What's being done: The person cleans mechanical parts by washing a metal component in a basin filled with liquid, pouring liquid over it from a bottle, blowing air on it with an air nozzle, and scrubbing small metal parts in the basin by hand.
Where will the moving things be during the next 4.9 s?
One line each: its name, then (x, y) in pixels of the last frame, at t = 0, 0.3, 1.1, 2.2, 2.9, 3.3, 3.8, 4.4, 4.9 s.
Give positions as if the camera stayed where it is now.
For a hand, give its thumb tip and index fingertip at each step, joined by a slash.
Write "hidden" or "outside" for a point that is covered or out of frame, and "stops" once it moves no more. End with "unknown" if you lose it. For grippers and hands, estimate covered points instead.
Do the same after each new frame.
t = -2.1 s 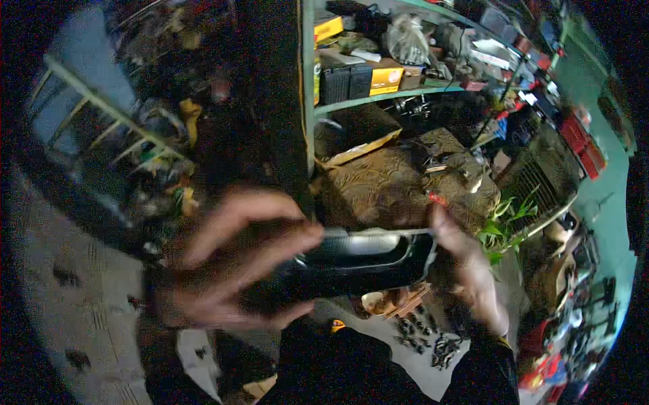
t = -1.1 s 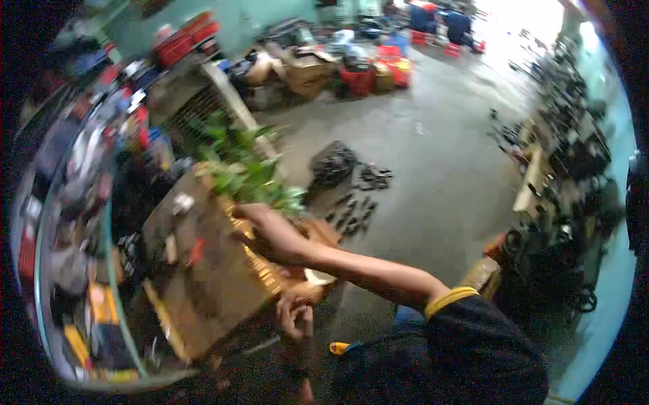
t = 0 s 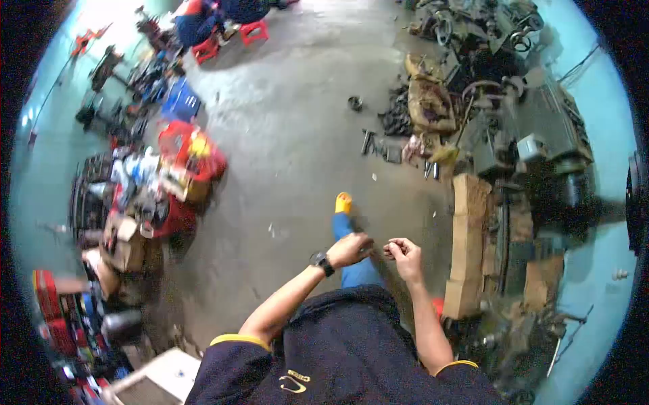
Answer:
left hand: (370, 251)/(371, 241) (330, 90)/(330, 88) outside outside outside outside outside outside outside
right hand: (392, 243)/(389, 241) (378, 61)/(375, 64) outside outside outside outside outside outside outside

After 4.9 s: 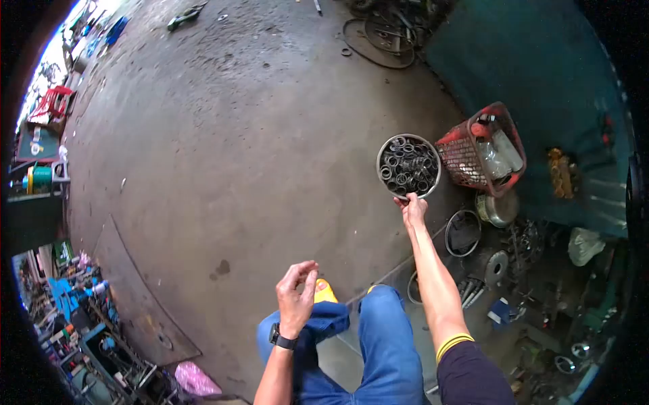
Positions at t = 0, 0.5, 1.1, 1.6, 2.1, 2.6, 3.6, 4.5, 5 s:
small round bowl of metal rings: (409, 166) (79, 47) hidden hidden hidden hidden hidden outside outside

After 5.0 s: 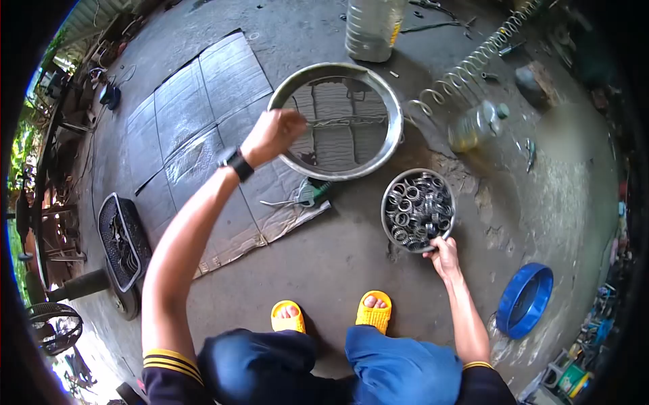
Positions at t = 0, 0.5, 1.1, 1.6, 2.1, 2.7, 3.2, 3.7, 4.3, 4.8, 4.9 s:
small round bowl of metal rings: (418, 210) (401, 208) stops
bunch of dark metal parts: hidden hidden hidden (316, 122) (335, 116) (322, 120) (307, 126) (308, 125) (300, 119) stops
left hand: (300, 127)/(303, 122) (257, 167)/(259, 162) (291, 132)/(290, 123) (321, 139)/(319, 134) (327, 120)/(327, 118) (328, 120)/(331, 116) (307, 116)/(312, 115) (312, 118)/(315, 119) (305, 112)/(306, 109) (310, 113)/(314, 109) (310, 113)/(313, 110)
right hand: (433, 240)/(432, 241) (446, 234)/(445, 238) (348, 122)/(347, 99) (358, 119)/(356, 113) (355, 111)/(354, 102) (333, 110)/(333, 101) (353, 124)/(349, 118) (350, 113)/(354, 113) (354, 131)/(352, 123) (370, 134)/(365, 127) (367, 126)/(362, 114)

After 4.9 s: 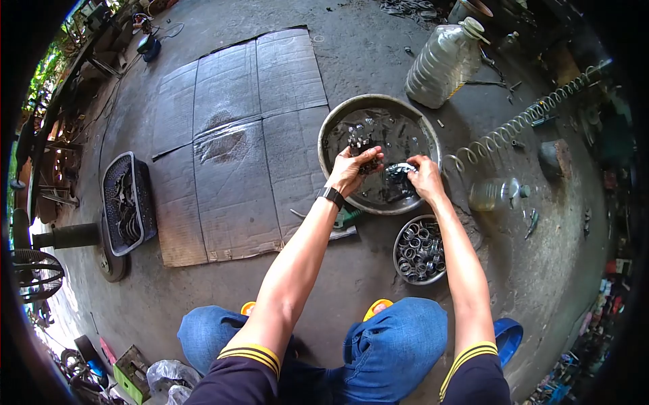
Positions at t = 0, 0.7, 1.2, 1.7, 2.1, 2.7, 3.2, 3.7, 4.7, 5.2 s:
bunch of dark metal parts: (364, 154) (374, 153) (369, 152) (353, 140) (349, 144) (350, 150) (361, 158) (373, 158) (386, 161) (382, 172)
left hand: (372, 149)/(374, 146) (382, 154)/(383, 148) (376, 151)/(375, 145) (361, 137)/(362, 128) (356, 142)/(357, 133) (356, 145)/(359, 138) (363, 151)/(368, 145) (334, 132)/(376, 135) (373, 126)/(400, 144) (385, 152)/(391, 156)
right hand: (412, 171)/(411, 159) (391, 150)/(391, 140) (388, 151)/(386, 144) (362, 162)/(367, 146) (376, 175)/(372, 171) (379, 177)/(377, 171) (407, 148)/(411, 138) (369, 158)/(382, 160) (380, 159)/(385, 154) (386, 164)/(390, 155)

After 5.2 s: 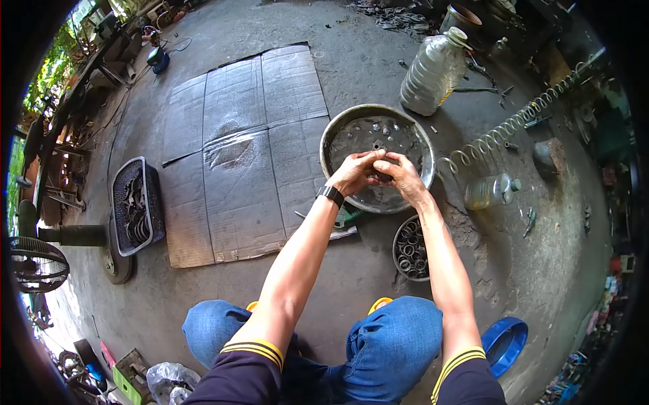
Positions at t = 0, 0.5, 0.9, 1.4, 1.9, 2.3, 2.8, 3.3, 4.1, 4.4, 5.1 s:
bunch of dark metal parts: (377, 170) (379, 160) (373, 143) (381, 128) (377, 133) (366, 141) (253, 108) (226, 142) (237, 144) stops
green air blow gun with metal nozzle: (347, 217) (347, 217) (347, 217) (343, 216) (330, 234) (309, 218) (282, 198) (265, 175) (264, 165) (271, 170) (273, 192)
left hand: (380, 152)/(385, 155) (379, 142)/(383, 147) (387, 150)/(365, 138) (384, 149)/(372, 105) (378, 154)/(371, 106) (367, 157)/(351, 108) (267, 125)/(244, 102) (237, 155)/(214, 129) (251, 159)/(229, 127) (248, 156)/(228, 126) (243, 143)/(231, 150)
right hand: (381, 162)/(385, 157) (375, 168)/(383, 154) (401, 161)/(407, 154) (357, 226)/(356, 217) (343, 235)/(343, 230) (282, 238)/(276, 214) (277, 204)/(287, 184) (259, 181)/(274, 178) (259, 175)/(273, 173) (264, 181)/(278, 180) (270, 196)/(282, 192)

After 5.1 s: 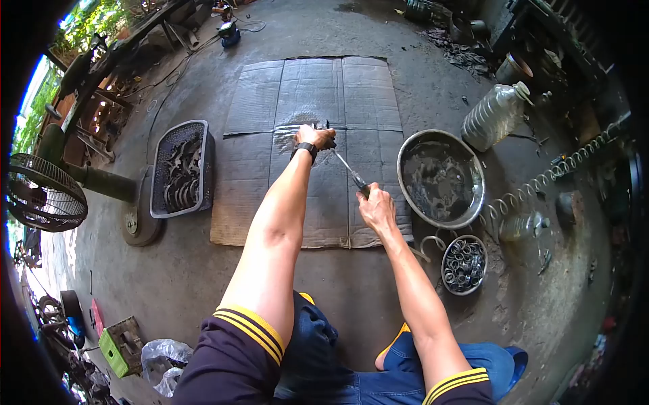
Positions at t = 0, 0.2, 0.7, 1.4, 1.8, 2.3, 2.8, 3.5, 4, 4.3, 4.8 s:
bunch of dark metal parts: (326, 138) (325, 138) (328, 140) (321, 145) (324, 149) (327, 141) (325, 140) (331, 140) (315, 135) (319, 124) (432, 125)
green air blow gun with metal nozzle: (362, 187) (364, 186) (364, 186) (356, 179) (367, 174) (370, 178) (378, 174) (379, 175) (372, 201) (385, 228) (385, 228)
left hand: (333, 135)/(314, 139) (335, 131)/(324, 139) (334, 122)/(334, 133) (333, 140)/(324, 144) (334, 139)/(333, 141) (331, 123)/(330, 130) (331, 136)/(327, 130) (338, 154)/(320, 126) (325, 140)/(301, 127) (323, 111)/(322, 119) (436, 110)/(434, 119)
right hand: (362, 190)/(371, 189) (360, 193)/(369, 190) (365, 189)/(374, 188) (368, 187)/(377, 186) (369, 181)/(379, 179) (370, 184)/(379, 183) (366, 184)/(377, 183) (367, 183)/(379, 181) (370, 210)/(380, 192) (364, 210)/(375, 186) (428, 136)/(439, 129)

